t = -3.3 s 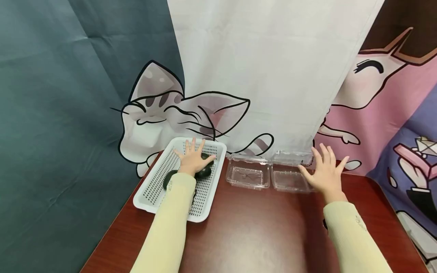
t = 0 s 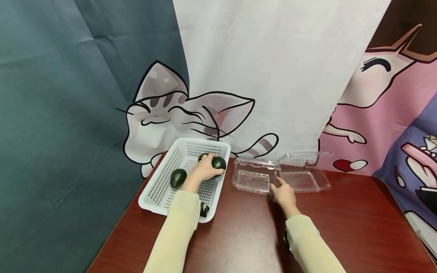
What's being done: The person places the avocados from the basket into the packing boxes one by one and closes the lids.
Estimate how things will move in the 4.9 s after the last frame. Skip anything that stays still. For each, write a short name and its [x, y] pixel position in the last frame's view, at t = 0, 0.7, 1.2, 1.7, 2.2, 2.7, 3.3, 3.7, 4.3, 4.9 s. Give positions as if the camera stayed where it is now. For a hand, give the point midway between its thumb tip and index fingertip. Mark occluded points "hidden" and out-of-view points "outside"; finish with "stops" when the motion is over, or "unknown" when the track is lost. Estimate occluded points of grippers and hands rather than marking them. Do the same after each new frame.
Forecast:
dark green avocado: [218, 163] [214, 164] [210, 163] [213, 160] [225, 160] [231, 163] [234, 163] [239, 165] [243, 166] [246, 167]
left hand: [220, 163] [215, 162] [212, 162] [215, 155] [226, 157] [231, 160] [235, 161] [240, 164] [244, 164] [249, 165]
right hand: [275, 181] [279, 164] [282, 161] [285, 160] stops

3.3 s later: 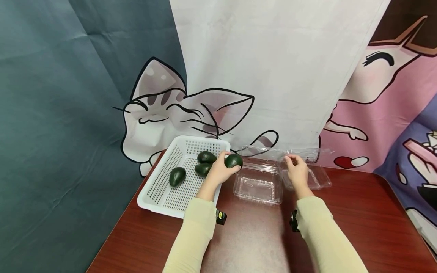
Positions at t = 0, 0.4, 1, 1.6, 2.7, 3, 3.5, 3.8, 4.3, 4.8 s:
dark green avocado: [234, 162] [238, 163] [242, 164] [246, 165] [247, 166] [248, 169] [248, 171] [248, 172] stops
left hand: [235, 160] [240, 162] [244, 162] [248, 163] [249, 165] [250, 168] [250, 170] [250, 170] [252, 171] [251, 174]

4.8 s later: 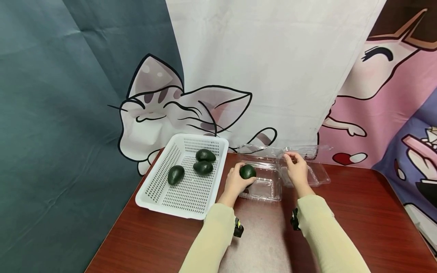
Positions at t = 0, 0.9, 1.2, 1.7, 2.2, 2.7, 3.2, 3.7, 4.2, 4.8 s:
dark green avocado: [247, 172] [248, 175] [249, 178] stops
right hand: [286, 155] [286, 155] [286, 155] [285, 154] [285, 154] [283, 158] [280, 164] stops

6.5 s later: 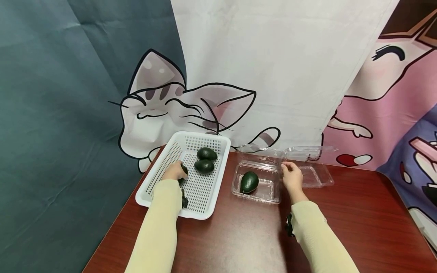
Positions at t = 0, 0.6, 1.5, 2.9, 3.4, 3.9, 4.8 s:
dark green avocado: [180, 173] [181, 169] [193, 149] [218, 140] [221, 141] [227, 141] [243, 144]
left hand: [182, 170] [183, 167] [196, 147] [220, 138] [224, 139] [230, 139] [246, 142]

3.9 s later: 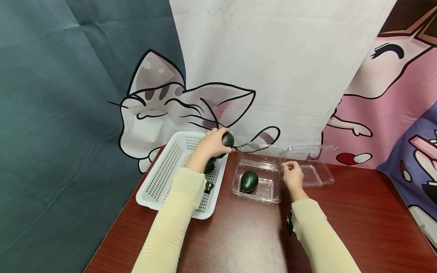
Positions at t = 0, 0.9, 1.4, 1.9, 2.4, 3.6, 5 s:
dark green avocado: [227, 140] [242, 143] [248, 147] [255, 148] [260, 150] [268, 159] [268, 168]
left hand: [230, 139] [246, 141] [252, 145] [258, 148] [264, 149] [272, 158] [272, 167]

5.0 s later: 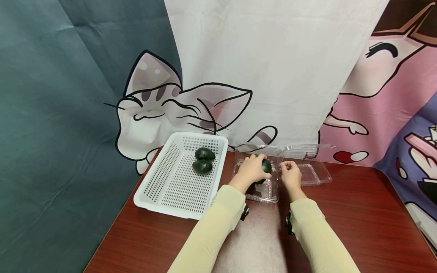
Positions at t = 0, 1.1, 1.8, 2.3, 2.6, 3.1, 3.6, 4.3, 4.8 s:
dark green avocado: [266, 168] [266, 173] [267, 179] [267, 181] [267, 182] [267, 184] [268, 184] [265, 183] [262, 186]
left hand: [269, 167] [270, 172] [271, 178] [272, 180] [272, 182] [271, 185] [270, 185] [268, 183] [246, 166]

